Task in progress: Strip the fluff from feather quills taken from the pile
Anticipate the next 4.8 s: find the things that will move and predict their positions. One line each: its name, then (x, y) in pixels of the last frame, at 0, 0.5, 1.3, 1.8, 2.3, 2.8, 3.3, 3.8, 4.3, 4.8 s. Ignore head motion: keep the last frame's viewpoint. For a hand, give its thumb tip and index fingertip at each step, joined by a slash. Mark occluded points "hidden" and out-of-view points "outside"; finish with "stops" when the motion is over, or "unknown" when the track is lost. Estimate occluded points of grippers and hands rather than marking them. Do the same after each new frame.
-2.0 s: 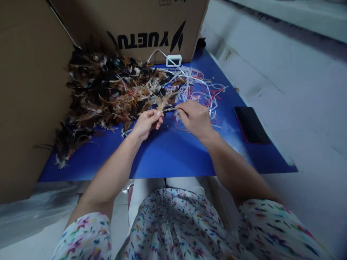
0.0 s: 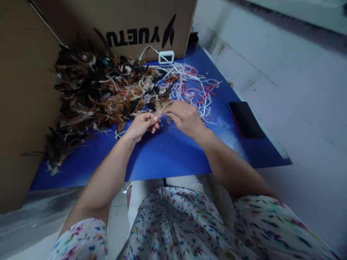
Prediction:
bunch of tan feathers: (160, 110) (162, 112) (161, 106) (140, 92) (121, 84) (119, 85) (127, 89) (135, 93) (133, 93) (140, 95)
left hand: (165, 117)/(157, 122) (164, 121)/(159, 124) (162, 116)/(156, 120) (143, 99)/(140, 107) (123, 92)/(126, 103) (121, 92)/(124, 103) (131, 95)/(130, 103) (137, 101)/(137, 106) (136, 101)/(135, 105) (142, 103)/(140, 109)
right hand: (167, 112)/(163, 114) (166, 112)/(161, 116) (173, 105)/(168, 108) (181, 99)/(177, 100) (158, 115)/(154, 115) (141, 113)/(142, 114) (145, 105)/(146, 106) (143, 110)/(143, 109) (146, 109)/(146, 108) (147, 109)/(146, 108)

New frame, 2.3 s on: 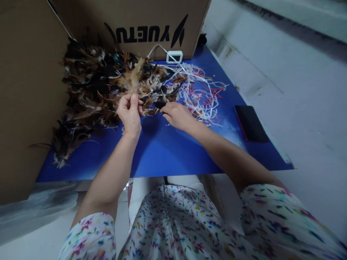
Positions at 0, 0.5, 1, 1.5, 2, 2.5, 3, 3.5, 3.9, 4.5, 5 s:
bunch of tan feathers: (133, 81) (131, 81) (138, 86) (145, 91) (143, 91) (150, 93) (142, 92) (135, 87) (136, 88) (146, 89) (154, 92)
slender brown feather: hidden hidden (150, 104) (151, 107) (152, 106) (155, 108) (156, 111) (157, 119) stops
left hand: (135, 89)/(136, 100) (133, 88)/(134, 100) (142, 93)/(140, 100) (147, 99)/(146, 103) (145, 99)/(144, 103) (152, 101)/(149, 107) (144, 99)/(144, 105) (139, 94)/(139, 101) (139, 94)/(139, 102) (147, 97)/(147, 104) (155, 100)/(153, 107)
right hand: (165, 114)/(161, 114) (148, 111)/(148, 112) (153, 104)/(155, 104) (152, 108)/(152, 107) (154, 107)/(155, 106) (155, 108)/(155, 106) (156, 111)/(155, 110) (159, 96)/(154, 100) unknown

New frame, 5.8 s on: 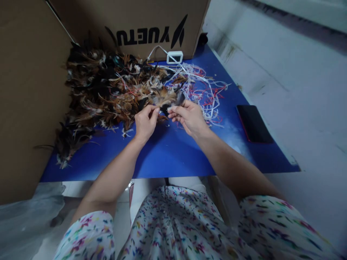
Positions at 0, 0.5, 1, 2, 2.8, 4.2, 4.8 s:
bunch of tan feathers: (163, 98) (167, 100) (169, 102) (170, 105) (170, 104) (136, 87) (118, 81)
fluffy dark gray feather: (176, 100) (174, 105) (175, 106) (178, 109) (176, 111) hidden hidden
left hand: (158, 108)/(158, 112) (162, 110)/(162, 115) (166, 108)/(162, 116) (165, 111)/(164, 118) (166, 112)/(164, 119) (137, 93)/(138, 102) (122, 89)/(123, 100)
right hand: (170, 108)/(175, 108) (167, 111)/(171, 111) (164, 115)/(169, 108) (167, 108)/(169, 110) (165, 113)/(167, 113) (154, 135)/(150, 135) (151, 135)/(146, 129)

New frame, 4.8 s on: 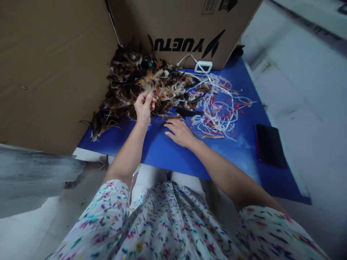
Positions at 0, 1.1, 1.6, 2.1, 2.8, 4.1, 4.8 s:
bunch of tan feathers: (151, 82) (152, 84) (156, 85) (161, 87) (169, 91) (169, 94) (168, 94)
long brown and black feather: hidden hidden hidden (183, 93) (214, 77) (175, 95) (174, 98)
left hand: (153, 89)/(151, 97) (153, 92)/(151, 99) (155, 92)/(153, 101) (157, 95)/(156, 102) (161, 101)/(162, 105) (163, 105)/(164, 106) (162, 105)/(164, 106)
right hand: (166, 132)/(163, 126) (179, 114)/(174, 115) (185, 100)/(179, 99) (182, 98)/(178, 100) (188, 78)/(189, 79) (170, 97)/(170, 101) (169, 99)/(171, 104)

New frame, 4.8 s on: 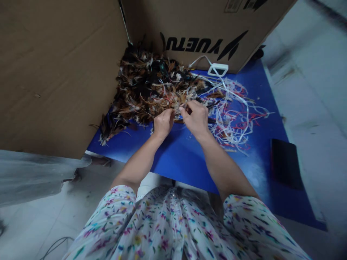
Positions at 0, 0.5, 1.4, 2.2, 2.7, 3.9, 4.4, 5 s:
bunch of tan feathers: (181, 102) (183, 103) (181, 101) (186, 104) (186, 105) (198, 115) stops
thin red tie: hidden hidden hidden hidden (209, 125) (194, 128) stops
left hand: (173, 112)/(175, 112) (174, 113)/(176, 115) (180, 110)/(175, 113) (188, 113)/(182, 117) (189, 113)/(182, 118) (198, 125)/(192, 127) stops
right hand: (182, 108)/(183, 113) (183, 106)/(183, 107) (211, 128)/(206, 127) (209, 125)/(203, 124) (207, 123)/(203, 123) (194, 132)/(194, 131) (189, 131)/(190, 131) (195, 126)/(194, 131)

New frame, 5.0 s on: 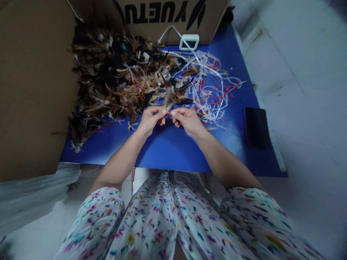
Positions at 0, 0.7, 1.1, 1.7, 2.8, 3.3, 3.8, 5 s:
right hand: (168, 112)/(170, 117) (169, 112)/(170, 115) (168, 115)/(169, 117) (174, 109)/(172, 111) (173, 110)/(174, 111) (174, 113)/(172, 118) (176, 108)/(176, 110) (175, 109)/(176, 112)

